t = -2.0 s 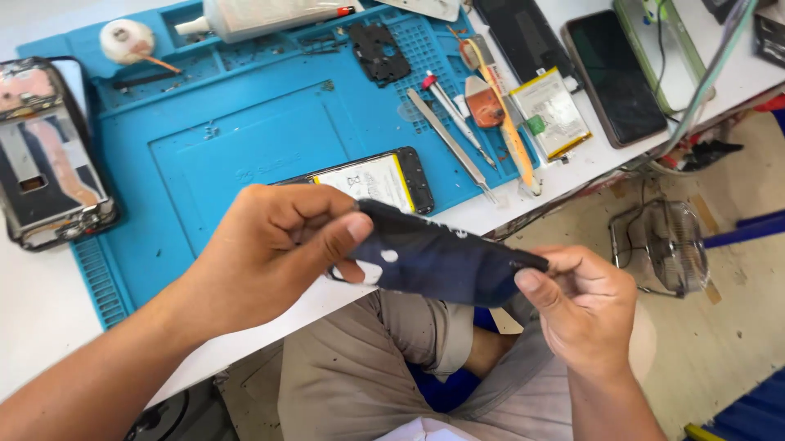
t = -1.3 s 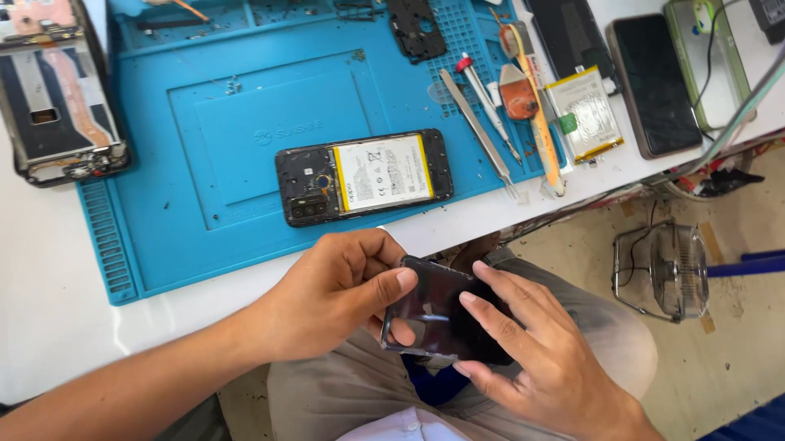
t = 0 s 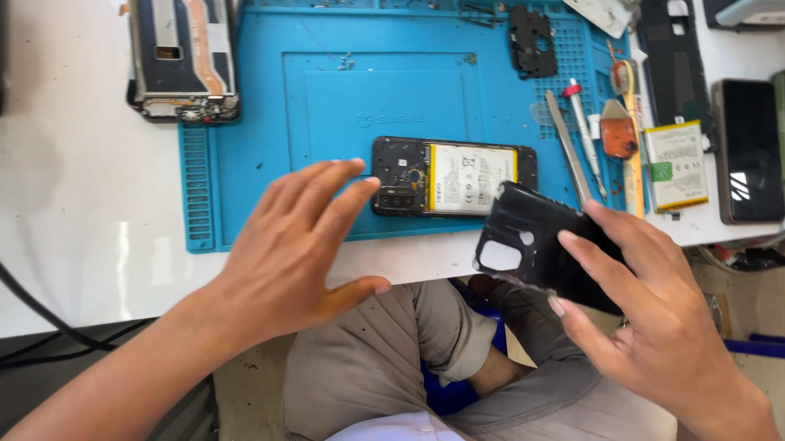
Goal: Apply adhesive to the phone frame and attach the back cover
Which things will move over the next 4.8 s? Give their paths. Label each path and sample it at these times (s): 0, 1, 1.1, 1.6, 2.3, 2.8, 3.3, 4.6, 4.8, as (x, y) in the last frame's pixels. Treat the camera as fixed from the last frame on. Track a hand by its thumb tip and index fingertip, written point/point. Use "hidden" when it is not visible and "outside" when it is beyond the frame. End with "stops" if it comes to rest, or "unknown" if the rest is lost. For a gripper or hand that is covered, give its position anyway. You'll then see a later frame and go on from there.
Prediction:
dark blue phone back cover: (552, 249) (445, 176) (446, 176) (446, 173) (445, 175) (447, 175) (448, 176) (468, 201) (486, 244)
Oppo smartphone body: (454, 178) (454, 178) (454, 178) (454, 178) (454, 178) (454, 178) (454, 178) (467, 190) (483, 232)
left hand: (390, 286)/(375, 184) (391, 288)/(384, 204) (390, 289)/(385, 204) (390, 288)/(389, 202) (393, 283)/(389, 206) (394, 282)/(389, 208) (397, 282)/(390, 210) (428, 206)/(421, 178) (449, 226)/(451, 212)
right hand: (562, 297)/(566, 237) (470, 222)/(445, 165) (471, 222)/(445, 166) (471, 220)/(446, 167) (474, 223)/(442, 170) (476, 223)/(446, 173) (472, 224)/(445, 175) (509, 201)/(503, 202) (525, 258)/(509, 233)

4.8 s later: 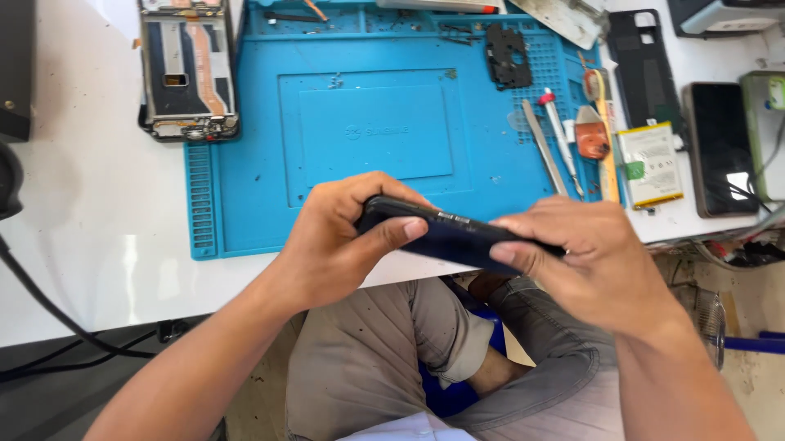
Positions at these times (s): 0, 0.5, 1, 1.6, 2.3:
dark blue phone back cover: (459, 240) (482, 310) (482, 318) (445, 249) (474, 221)
Oppo smartphone body: (459, 230) (481, 299) (481, 307) (443, 248) (470, 220)
left hand: (422, 224)/(426, 212) (448, 297)/(457, 279) (444, 288)/(462, 279) (437, 268)/(444, 233) (503, 235)/(502, 224)
right hand: (495, 251)/(481, 229) (551, 333)/(529, 310) (542, 341)/(527, 322) (489, 349)/(486, 305) (507, 336)/(494, 290)

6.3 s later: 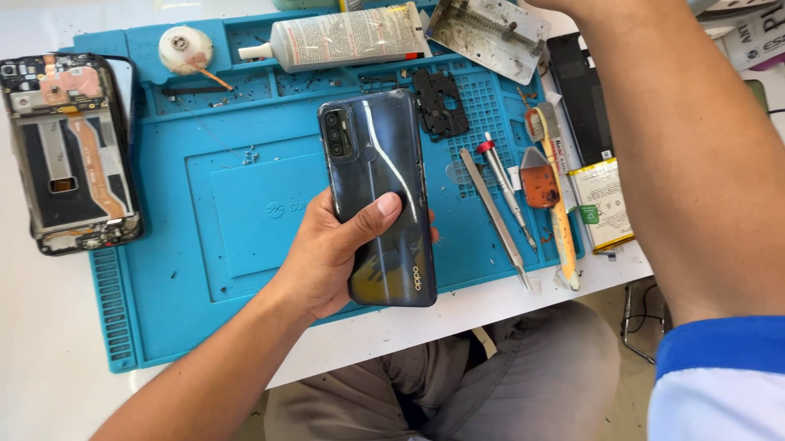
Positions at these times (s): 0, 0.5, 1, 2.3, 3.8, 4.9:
dark blue phone back cover: (378, 198) (386, 213) (380, 214) (371, 203) (397, 246) (396, 238)
Oppo smartphone body: (378, 198) (386, 213) (380, 214) (371, 203) (397, 246) (396, 238)
white tissue wad: hidden hidden hidden (414, 214) (429, 261) (434, 277)
left hand: (394, 205)/(410, 191) (402, 215)/(418, 204) (395, 211)/(410, 202) (394, 212)/(396, 194) (411, 254)/(410, 242) (415, 253)/(401, 250)

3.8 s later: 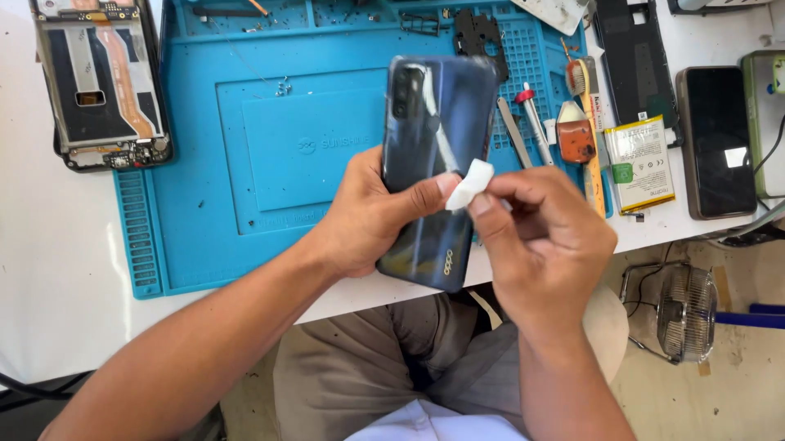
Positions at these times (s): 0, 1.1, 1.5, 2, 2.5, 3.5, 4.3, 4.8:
dark blue phone back cover: (435, 172) (437, 161) (444, 168) (446, 169) (408, 146) (419, 158) (428, 171) (417, 159)
Oppo smartphone body: (435, 172) (437, 161) (444, 168) (446, 169) (408, 146) (419, 158) (428, 171) (417, 159)
white tissue wad: (470, 185) (468, 208) (482, 201) (490, 199) (460, 238) (458, 239) (469, 211) (456, 230)
left hand: (451, 176)/(446, 171) (457, 174)/(440, 176) (451, 185)/(442, 182) (454, 195)/(438, 190) (445, 159)/(440, 156) (457, 180)/(450, 165) (448, 181)/(442, 175) (440, 166)/(431, 163)
right hand: (477, 197)/(481, 203) (474, 218)/(484, 219) (482, 210)/(496, 208) (490, 208)/(507, 205) (468, 248)/(475, 249) (455, 247)/(470, 258) (470, 224)/(480, 233) (462, 240)/(478, 255)

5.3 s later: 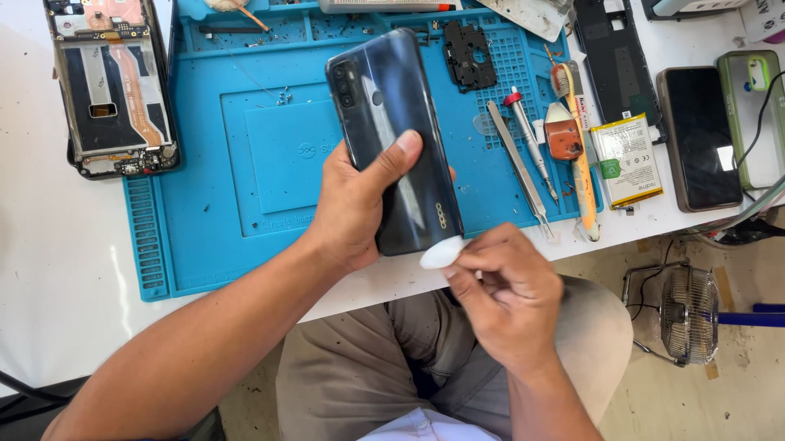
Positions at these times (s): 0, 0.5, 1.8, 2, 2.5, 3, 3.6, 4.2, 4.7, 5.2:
dark blue phone back cover: (395, 143) (399, 147) (416, 165) (422, 164) (425, 165) (430, 189) (409, 219) (427, 226) (431, 231) (437, 233)
Oppo smartphone body: (395, 143) (399, 147) (416, 165) (422, 164) (425, 165) (430, 189) (409, 219) (427, 226) (431, 231) (437, 233)
white tissue wad: (443, 254) (496, 253) hidden hidden hidden hidden (592, 200) (583, 230) (542, 250) (470, 266)
left hand: (418, 141)/(419, 141) (416, 144)/(426, 142) (434, 161)/(437, 156) (437, 160)/(439, 157) (445, 167)/(442, 163) (436, 192)/(441, 164) (426, 195)/(423, 188) (449, 192)/(457, 197) (447, 193)/(458, 198) (454, 196)/(442, 202)
right hand: (448, 261)/(460, 264) (504, 264)/(503, 254) unknown

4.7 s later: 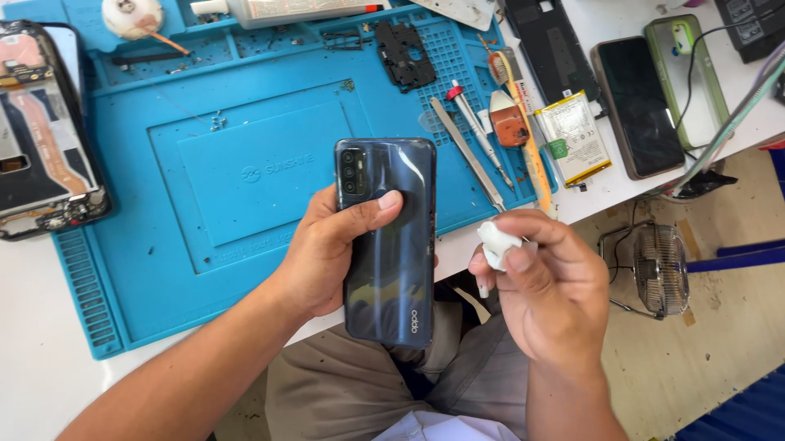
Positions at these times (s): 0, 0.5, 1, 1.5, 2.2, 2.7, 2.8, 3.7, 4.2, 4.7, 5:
dark blue phone back cover: (386, 241) (392, 242) (398, 258) (396, 251) (395, 256) (397, 270) (394, 271) (376, 267) (360, 263) (365, 261) (374, 264)
Oppo smartphone body: (386, 241) (392, 242) (398, 258) (396, 251) (395, 256) (397, 270) (394, 271) (376, 267) (360, 263) (365, 261) (374, 264)
white tissue wad: (498, 245) (428, 274) (451, 211) (421, 273) (418, 252) (444, 212) (451, 191) (445, 200) (456, 205) stops
left hand: (395, 202)/(410, 203) (403, 203)/(394, 210) (417, 230)/(402, 237) (415, 224)/(381, 240) (415, 224)/(400, 237) (420, 236)/(419, 238) (424, 241)/(408, 245) (396, 222)/(402, 231) (377, 231)/(391, 218) (388, 226)/(398, 208) (398, 233)/(376, 246)
right hand: (514, 257)/(501, 228) (428, 282)/(433, 280) (450, 215)/(473, 208) (424, 277)/(420, 284) (424, 265)/(414, 260) (454, 217)/(454, 223) (462, 189)/(462, 205) (447, 213)/(452, 196) (457, 220)/(465, 236) (462, 215)/(462, 231) (474, 212)/(470, 204)

